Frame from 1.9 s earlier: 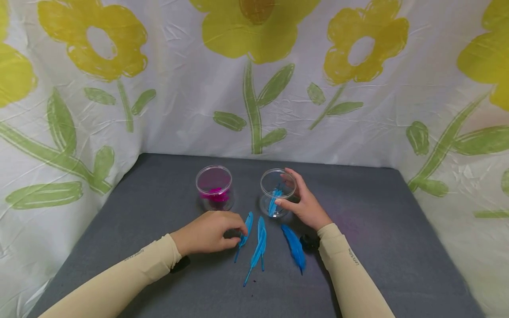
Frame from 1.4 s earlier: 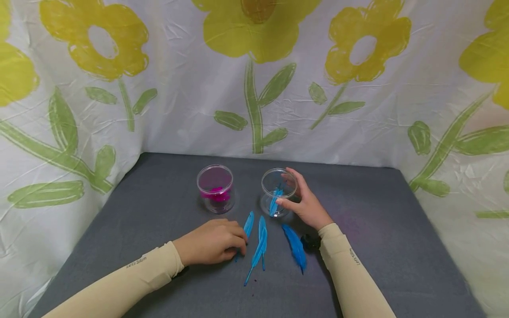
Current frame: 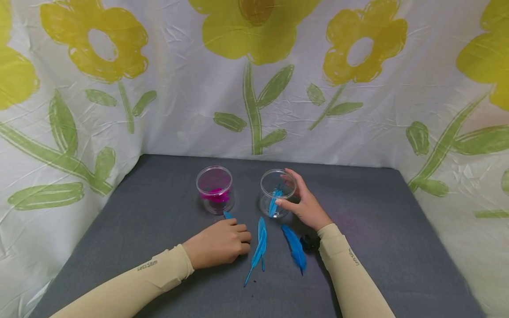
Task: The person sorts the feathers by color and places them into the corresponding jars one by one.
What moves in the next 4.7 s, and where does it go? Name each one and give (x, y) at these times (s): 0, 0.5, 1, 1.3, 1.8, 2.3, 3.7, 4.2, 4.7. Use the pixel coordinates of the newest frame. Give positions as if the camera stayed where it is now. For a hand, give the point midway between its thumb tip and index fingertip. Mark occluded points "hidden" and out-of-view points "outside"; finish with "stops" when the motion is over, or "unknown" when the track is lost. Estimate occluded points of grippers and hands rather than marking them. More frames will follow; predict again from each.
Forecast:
small light blue feather: (229, 216) (223, 216) (243, 220) (243, 203) (250, 179) (268, 178) (270, 189) (276, 203) (276, 203)
left hand: (239, 248) (239, 246) (247, 224) (249, 207) (258, 179) (272, 161) (274, 174) (269, 174) (259, 188)

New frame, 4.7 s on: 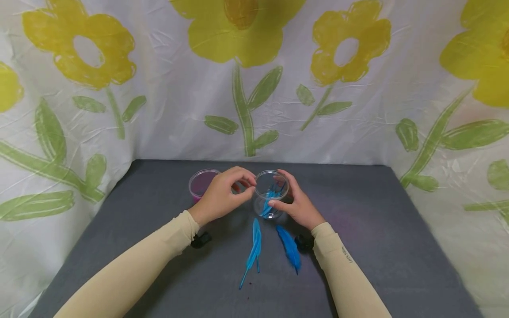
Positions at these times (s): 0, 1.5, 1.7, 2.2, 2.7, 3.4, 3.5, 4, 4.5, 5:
slender light blue feather: (251, 259) (251, 259) (251, 259) (249, 263) (246, 250) (241, 233) (239, 233) (242, 240) (236, 206) (246, 195)
left hand: (250, 189) (241, 263) (241, 269) (242, 275) (245, 275) (246, 272) (247, 271) (240, 241) (243, 208) (251, 180)

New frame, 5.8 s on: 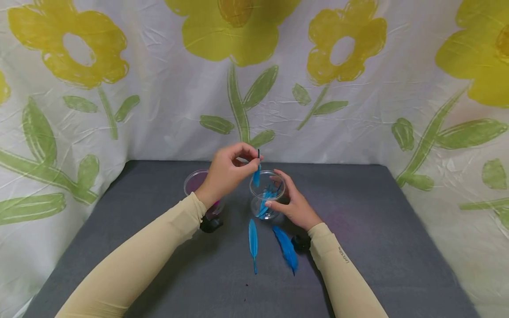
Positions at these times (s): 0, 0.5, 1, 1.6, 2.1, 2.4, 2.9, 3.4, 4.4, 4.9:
slender light blue feather: (257, 175) (258, 187) (270, 193) (270, 193) hidden hidden hidden hidden hidden hidden
straight light blue feather: (253, 240) (253, 240) (253, 240) (253, 240) (253, 240) (253, 240) (253, 240) (253, 240) (253, 227) (250, 225)
left hand: (255, 160) (259, 172) (257, 175) (255, 179) (253, 192) (254, 211) (252, 239) (253, 254) (253, 260) (255, 258)

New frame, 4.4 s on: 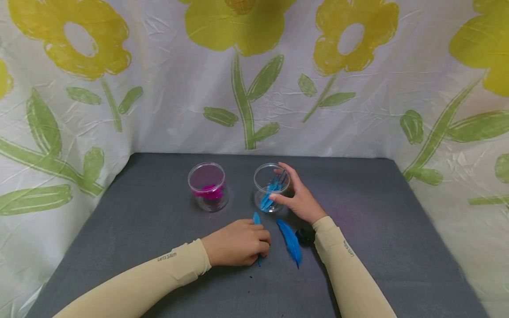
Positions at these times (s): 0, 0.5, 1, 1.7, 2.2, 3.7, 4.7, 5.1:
straight light blue feather: (257, 221) (254, 219) (244, 217) (248, 207) (252, 199) (266, 175) (272, 192) hidden
left hand: (257, 254) (259, 252) (259, 251) (255, 232) (258, 202) (264, 164) (261, 172) (260, 174)

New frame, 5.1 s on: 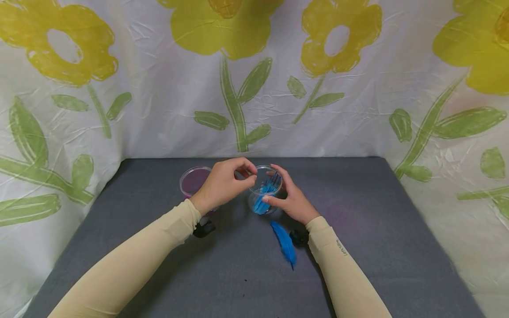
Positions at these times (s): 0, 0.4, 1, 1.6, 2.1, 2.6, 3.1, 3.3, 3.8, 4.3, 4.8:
broad deep blue feather: (285, 243) (285, 243) (285, 243) (291, 254) (280, 227) (280, 227) (280, 227) (279, 228) (279, 226) (273, 223) (267, 221)
left hand: (251, 176) (254, 182) (272, 211) (287, 253) (288, 260) (292, 262) (293, 262) (292, 263) (288, 259) (282, 253) (272, 227)

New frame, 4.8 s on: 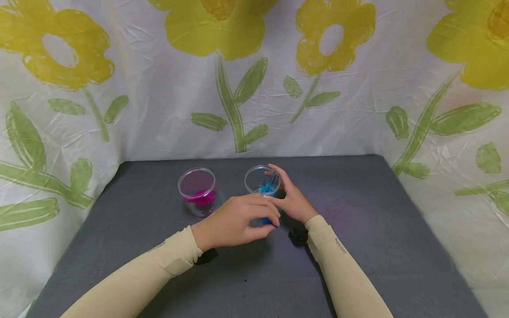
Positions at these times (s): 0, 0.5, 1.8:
broad deep blue feather: (265, 221) (258, 191) (263, 195)
left hand: (269, 227) (258, 185) (256, 178)

